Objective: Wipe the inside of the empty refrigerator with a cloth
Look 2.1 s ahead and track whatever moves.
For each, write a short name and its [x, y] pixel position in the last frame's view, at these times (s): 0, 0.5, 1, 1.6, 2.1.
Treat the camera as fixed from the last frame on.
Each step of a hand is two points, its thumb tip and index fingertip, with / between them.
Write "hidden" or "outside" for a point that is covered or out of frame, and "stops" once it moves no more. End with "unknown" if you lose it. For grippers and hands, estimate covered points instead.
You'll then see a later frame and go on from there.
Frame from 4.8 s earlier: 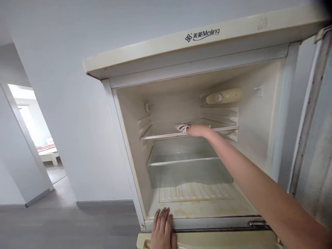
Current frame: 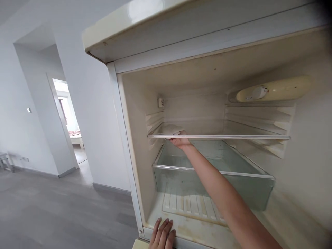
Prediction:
white cleaning cloth: [174, 133] [175, 133] [228, 137] [214, 132] [167, 135]
left hand: [169, 237]/[175, 233] [169, 238]/[174, 233] [167, 242]/[174, 233] [168, 246]/[175, 234] [169, 248]/[177, 234]
right hand: [174, 131]/[173, 127] [180, 130]/[179, 127] [228, 133]/[220, 125] [219, 132]/[216, 127] [168, 133]/[166, 127]

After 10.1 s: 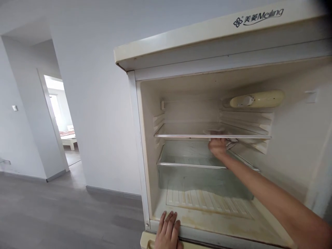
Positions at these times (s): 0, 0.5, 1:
white cleaning cloth: hidden [218, 129] [230, 134]

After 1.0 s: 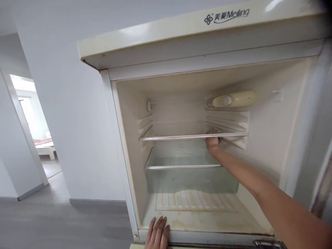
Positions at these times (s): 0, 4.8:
left hand: [162, 236]/[169, 227] [166, 245]/[172, 229]

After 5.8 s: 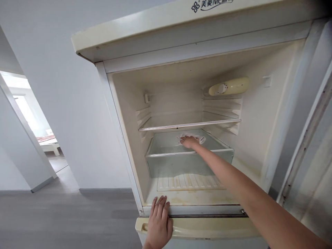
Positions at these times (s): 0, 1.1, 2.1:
white cleaning cloth: [193, 139] [176, 144] [208, 145]
right hand: [181, 140]/[181, 138] [162, 148]/[165, 145] [198, 149]/[196, 146]

